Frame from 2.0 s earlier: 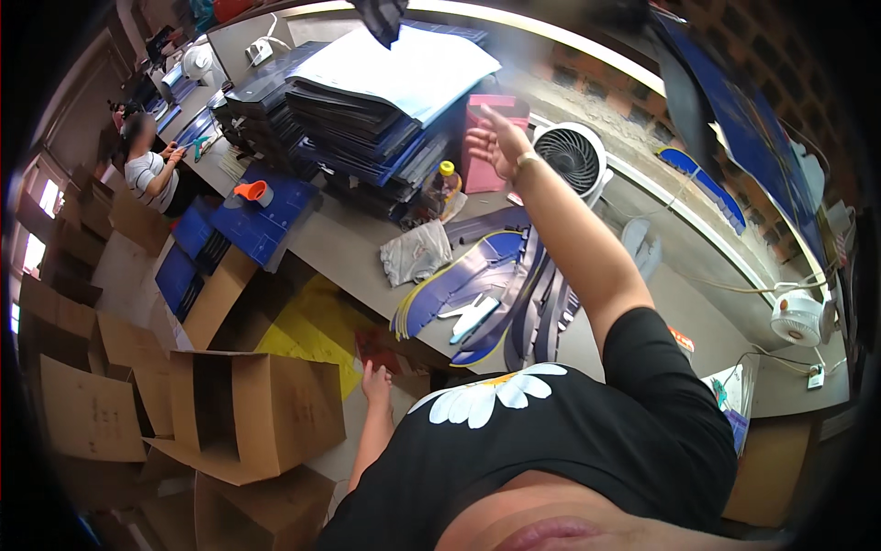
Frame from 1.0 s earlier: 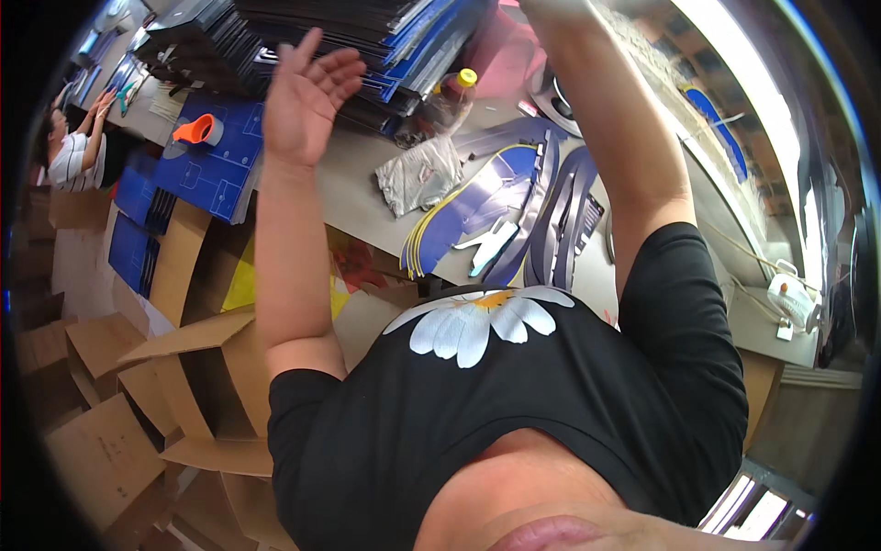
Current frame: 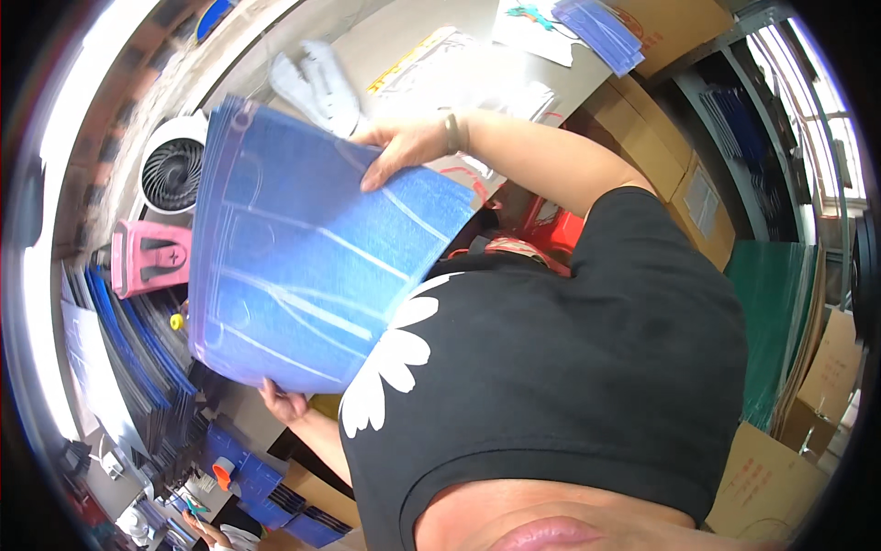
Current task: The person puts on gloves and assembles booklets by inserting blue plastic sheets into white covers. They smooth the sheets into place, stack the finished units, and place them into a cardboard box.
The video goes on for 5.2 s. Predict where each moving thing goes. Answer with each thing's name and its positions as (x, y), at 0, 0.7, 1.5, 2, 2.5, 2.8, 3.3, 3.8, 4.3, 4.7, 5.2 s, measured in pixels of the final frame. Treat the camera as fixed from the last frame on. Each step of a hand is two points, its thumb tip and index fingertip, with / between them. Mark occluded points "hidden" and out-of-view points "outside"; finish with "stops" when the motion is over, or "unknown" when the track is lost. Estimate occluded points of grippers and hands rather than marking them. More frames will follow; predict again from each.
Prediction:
stack of blue denim-print sheets with white backs: (314, 248) (456, 88) (475, 96) (469, 111) (472, 109) (473, 108) (474, 102) (507, 48) outside (561, 13) (491, 98)
left hand: (267, 376)/(257, 359) (382, 167)/(361, 150) (408, 143)/(403, 145) (400, 162)/(398, 163) (408, 156)/(404, 160) (416, 159)/(405, 162) (416, 153)/(409, 154) (465, 61)/(454, 63) (531, 73)/(519, 84) (487, 71)/(498, 73) (434, 146)/(426, 149)
right hand: (364, 191)/(332, 180) (534, 76)/(521, 60) (536, 67)/(532, 68) (526, 83)/(524, 85) (525, 81)/(522, 83) (526, 80)/(521, 80) (523, 82)/(527, 64) (516, 91)/(495, 56) outside (642, 16)/(620, 6) (557, 95)/(545, 97)

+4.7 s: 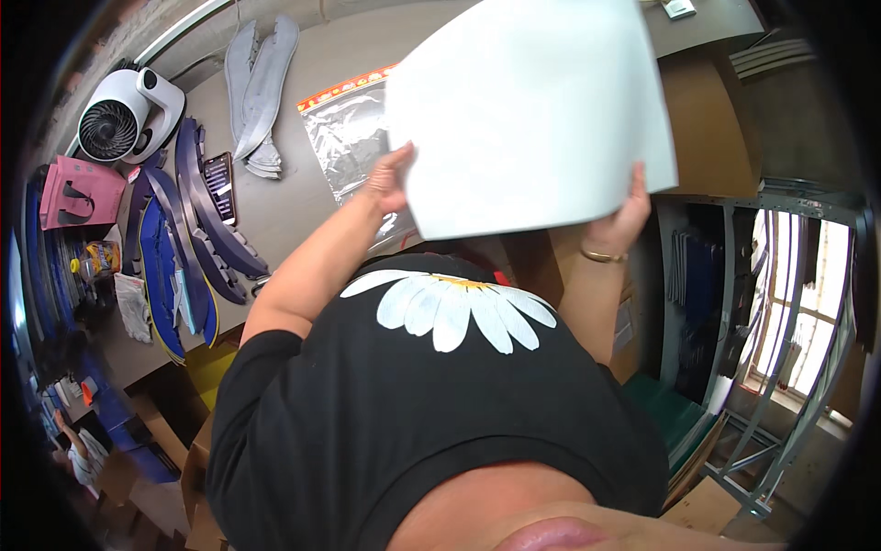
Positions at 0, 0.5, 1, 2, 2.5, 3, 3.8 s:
stack of blue denim-print sheets with white backs: (526, 117) (408, 171) (400, 170) (385, 154) stops
left hand: (406, 146)/(430, 146) (330, 195)/(327, 191) (331, 199)/(322, 196) (167, 268)/(142, 290) (136, 289)/(127, 290) (165, 311)/(157, 300) (190, 287)/(200, 270)
right hand: (637, 165)/(619, 138) (494, 191)/(483, 185) (493, 159)/(514, 158) (407, 166)/(407, 141) (257, 255)/(247, 242) (181, 300)/(177, 282) (208, 324)/(209, 316)

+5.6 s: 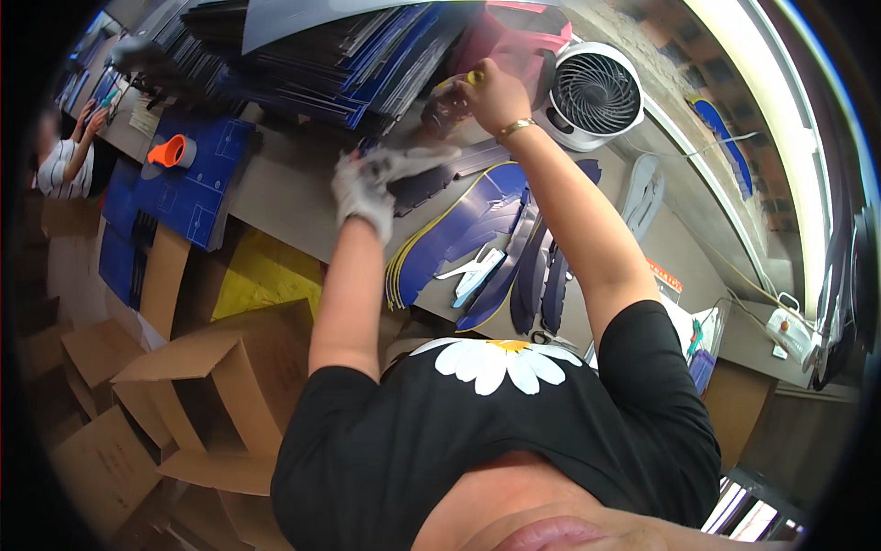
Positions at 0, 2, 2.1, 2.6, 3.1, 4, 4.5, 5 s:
left hand: (362, 160)/(364, 151) (646, 430)/(657, 427) (646, 426)/(672, 425) (649, 394)/(679, 383) (666, 369)/(685, 356) (607, 309)/(598, 295) (613, 310)/(603, 306) (595, 298)/(589, 283)
right hand: (459, 85)/(478, 72) (647, 381)/(643, 370) (657, 372)/(653, 359) (674, 327)/(660, 308) (687, 316)/(664, 300) (651, 336)/(658, 321) (638, 345)/(650, 328) (658, 352)/(663, 352)

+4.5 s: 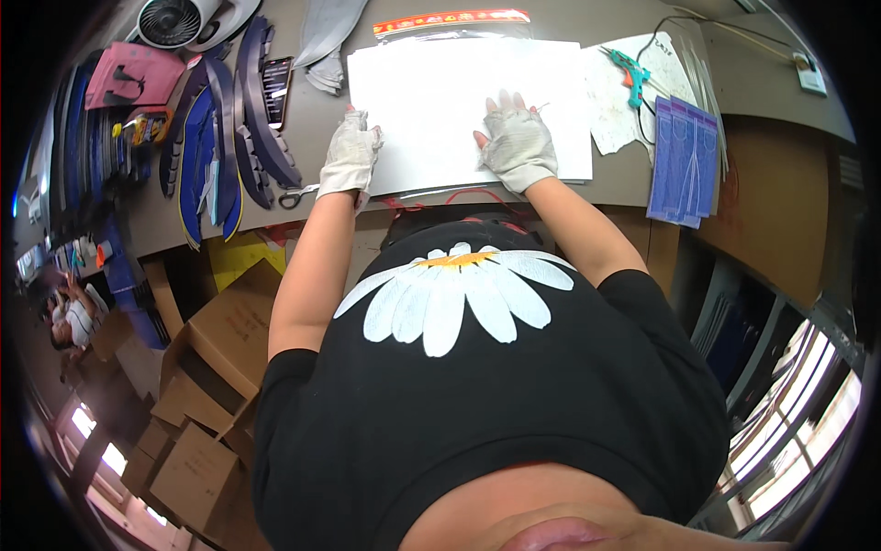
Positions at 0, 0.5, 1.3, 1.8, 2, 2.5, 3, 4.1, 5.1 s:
blue denim-print sheet with white back: (465, 117) (466, 112) (471, 114) (476, 113) (489, 112) (485, 110) (472, 115) (480, 171) (490, 127)
left hand: (372, 114)/(373, 117) (357, 116)/(351, 104) (338, 106)/(332, 103) (382, 112)/(370, 88) (401, 111)/(390, 88) (417, 107)/(426, 84) (369, 112)/(352, 91) (327, 132)/(337, 135) (429, 144)/(421, 105)
right hand: (483, 134)/(494, 100) (563, 131)/(584, 130) (582, 116)/(598, 114) (571, 123)/(585, 125) (577, 118)/(591, 116) (529, 122)/(545, 91) (575, 113)/(571, 121) (608, 183)/(601, 188) (583, 148)/(580, 139)

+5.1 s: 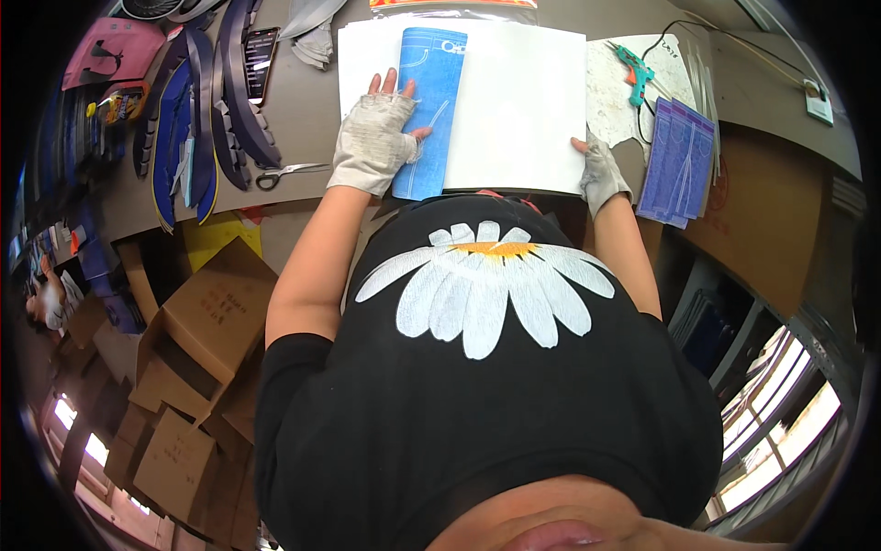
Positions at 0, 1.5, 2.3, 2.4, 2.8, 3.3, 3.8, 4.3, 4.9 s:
blue denim-print sheet with white back: (485, 113) (505, 105) (515, 78) (510, 74) (505, 63) (507, 93) (498, 84) (482, 75) (493, 72)
left hand: (419, 127)/(413, 85) (431, 93)/(424, 59) (307, 71)/(314, 71) (325, 78)/(325, 73) (349, 65)/(343, 60) (424, 96)/(423, 58) (458, 98)/(461, 60) (458, 96)/(457, 61) unknown
right hand: (577, 140)/(573, 130) (527, 121)/(550, 88) (598, 118)/(602, 97) (594, 117)/(600, 99) (598, 104)/(596, 99) (561, 110)/(563, 118) (517, 110)/(543, 77) (476, 99)/(501, 66) (470, 100)/(488, 67)

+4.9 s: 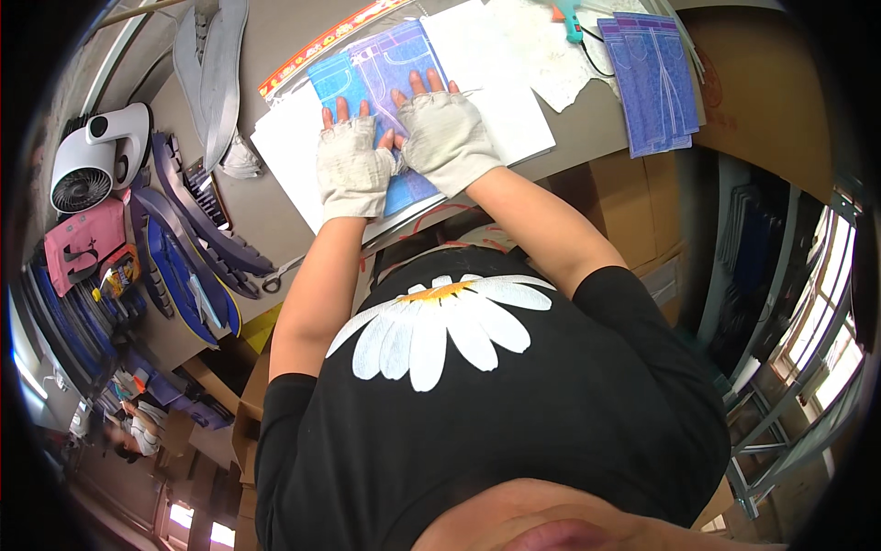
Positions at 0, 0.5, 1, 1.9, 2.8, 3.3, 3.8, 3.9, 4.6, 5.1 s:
blue denim-print sheet with white back: (388, 117) (388, 132) (389, 125) (407, 115) stops
right hand: (400, 133)/(400, 90) (406, 128)/(408, 88) (408, 123)/(414, 82) (386, 154)/(385, 108) (349, 57)/(342, 11) (415, 182)/(409, 122) (381, 55)/(387, 10) (385, 61)/(392, 16) (402, 119)/(418, 75) (403, 113)/(422, 70)

